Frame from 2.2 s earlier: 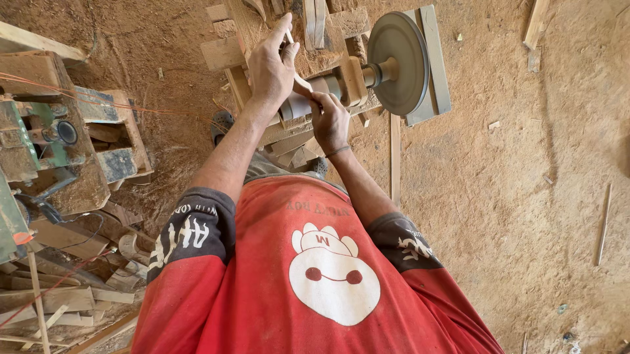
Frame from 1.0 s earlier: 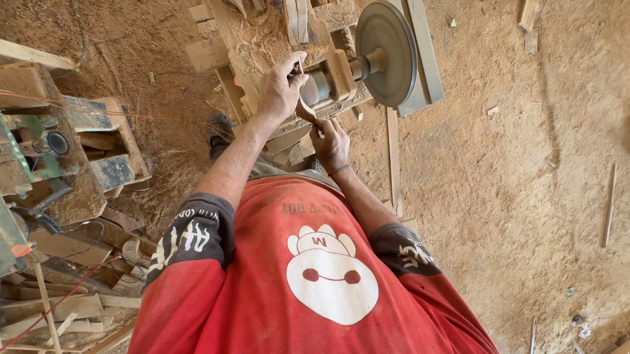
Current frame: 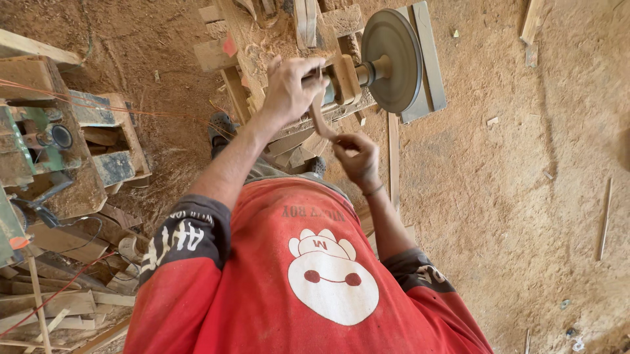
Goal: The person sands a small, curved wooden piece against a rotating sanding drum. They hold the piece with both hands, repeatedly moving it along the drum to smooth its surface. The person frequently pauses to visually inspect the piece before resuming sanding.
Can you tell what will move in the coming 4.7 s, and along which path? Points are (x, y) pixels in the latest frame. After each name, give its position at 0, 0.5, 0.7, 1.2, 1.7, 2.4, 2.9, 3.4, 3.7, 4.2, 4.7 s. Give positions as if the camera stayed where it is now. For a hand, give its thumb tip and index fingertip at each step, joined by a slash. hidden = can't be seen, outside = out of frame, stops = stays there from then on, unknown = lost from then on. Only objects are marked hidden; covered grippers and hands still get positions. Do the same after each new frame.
curved wooden piece: (317, 110) (320, 96) (306, 95) (300, 75) (301, 90) (306, 116) (304, 129) (304, 136) (310, 149) (332, 101) (324, 94)
left hand: (324, 83)/(322, 67) (322, 56)/(312, 45) (311, 64)/(304, 42) (305, 56)/(294, 20) (305, 71)/(297, 42) (310, 103)/(291, 65) (310, 115)/(284, 79) (306, 124)/(284, 91) (314, 141)/(287, 108) (332, 133)/(332, 112) (327, 138)/(323, 106)
right hand: (335, 142)/(336, 135) (343, 131)/(335, 115) (327, 127)/(326, 111) (310, 108)/(314, 93) (312, 121)/(316, 108) (317, 146)/(321, 132) (318, 160)/(321, 147) (318, 166)/(320, 153) (326, 178)/(328, 161) (332, 151)/(322, 144) (329, 149)/(324, 136)

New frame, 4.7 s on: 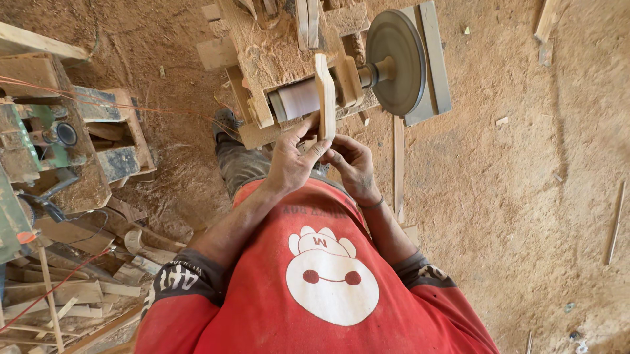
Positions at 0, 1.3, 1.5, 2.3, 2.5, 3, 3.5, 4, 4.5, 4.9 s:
curved wooden piece: (326, 96) (309, 117) (304, 107) (303, 100) (303, 100) (302, 105) (303, 109) (303, 116) (326, 120) (325, 110)
left hand: (327, 141)/(323, 109) (293, 93)/(296, 89) (295, 83)/(293, 77) (307, 74)/(300, 62) (306, 76)/(298, 61) (304, 81)/(297, 67) (303, 89)/(296, 75) (305, 99)/(298, 85) (302, 122)/(301, 112) (314, 118)/(318, 106)
right hand: (329, 152)/(325, 138) (314, 144)/(321, 124) (311, 130)/(314, 115) (306, 129)/(306, 116) (306, 130)/(307, 117) (304, 135)/(306, 121) (306, 138)/(308, 125) (310, 146)/(310, 135) (347, 155)/(338, 143) (349, 150)/(335, 139)

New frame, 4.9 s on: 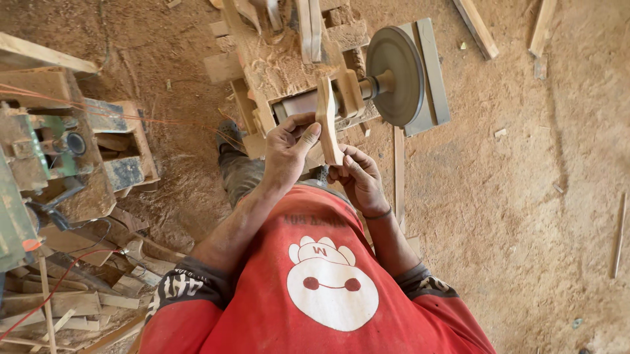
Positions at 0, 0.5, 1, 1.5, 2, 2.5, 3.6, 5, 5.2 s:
curved wooden piece: (327, 120) (326, 117) (316, 102) (315, 108) (316, 117) (330, 122) (320, 114) (321, 100) (319, 93)
left hand: (317, 127)/(320, 116) (316, 127)/(319, 114) (300, 147)/(297, 138) (306, 148)/(304, 139) (306, 151)/(306, 142) (315, 156)/(314, 145) (310, 155)/(311, 149) (308, 155)/(307, 146) (307, 154)/(305, 143)
right hand: (351, 159)/(337, 148) (337, 153)/(331, 139) (318, 126)/(319, 117) (320, 138)/(317, 124) (320, 143)/(319, 131) (346, 150)/(334, 136) (326, 144)/(322, 128) (327, 131)/(328, 120) (325, 119)/(328, 112)

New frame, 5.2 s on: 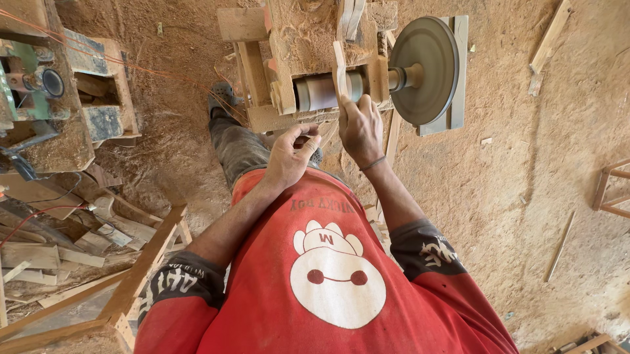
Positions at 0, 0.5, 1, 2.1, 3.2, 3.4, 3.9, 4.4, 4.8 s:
curved wooden piece: (340, 75) (337, 70) (338, 82) (334, 89) (320, 75) (320, 50) (323, 57) (323, 63) (324, 65)
left hand: (318, 139)/(317, 126) (318, 137)/(318, 125) (319, 139)/(318, 128) (320, 141)/(319, 129) (309, 32)/(307, 39) (331, 7)/outside (338, 15)/outside (336, 23)/(333, 9) (336, 27)/(333, 13)
right hand: (341, 104)/(344, 97) (338, 101)/(341, 91) (339, 114)/(340, 104) (336, 122)/(336, 108) (333, 100)/(335, 86) (328, 96)/(331, 78) (326, 100)/(330, 81) (326, 105)/(331, 85) (327, 108)/(332, 88)

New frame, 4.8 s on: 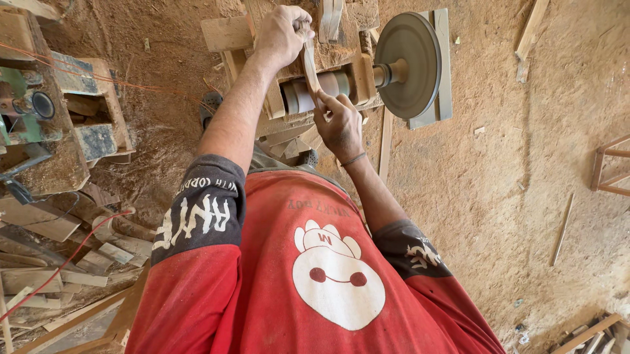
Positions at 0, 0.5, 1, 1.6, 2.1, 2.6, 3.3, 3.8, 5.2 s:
curved wooden piece: (310, 67) (311, 75) (311, 72) (311, 62) (312, 73) (330, 109) (338, 111) (331, 109) (308, 94)
left hand: (318, 29)/(314, 16) (320, 38)/(315, 25) (318, 28)/(317, 21) (321, 14)/(319, 5) (321, 31)/(319, 21) (344, 68)/(346, 59) (342, 129)/(314, 62) (342, 147)/(308, 73) (300, 72)/(297, 55)
right hand: (316, 108)/(319, 89) (318, 113)/(321, 97) (318, 110)/(321, 94) (317, 102)/(319, 84) (318, 109)/(322, 95) (343, 153)/(346, 134) (369, 160)/(351, 152) (355, 157)/(336, 143) (312, 121)/(316, 112)

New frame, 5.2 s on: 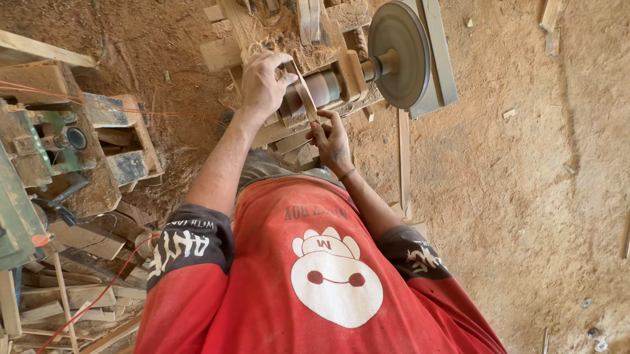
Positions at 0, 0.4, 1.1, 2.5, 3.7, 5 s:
curved wooden piece: (306, 98) (313, 117) (307, 98) (305, 100) (309, 25) (290, 25)
left hand: (296, 77)/(291, 62) (302, 103)/(296, 88) (306, 71)/(301, 56) (291, 90)/(301, 76) (255, 59)/(258, 60) (318, 115)/(297, 100)
right hand: (314, 124)/(317, 115) (319, 144)/(324, 136) (330, 113)/(326, 117) (341, 138)/(344, 115) (307, 54)/(317, 57) (310, 135)/(317, 120)

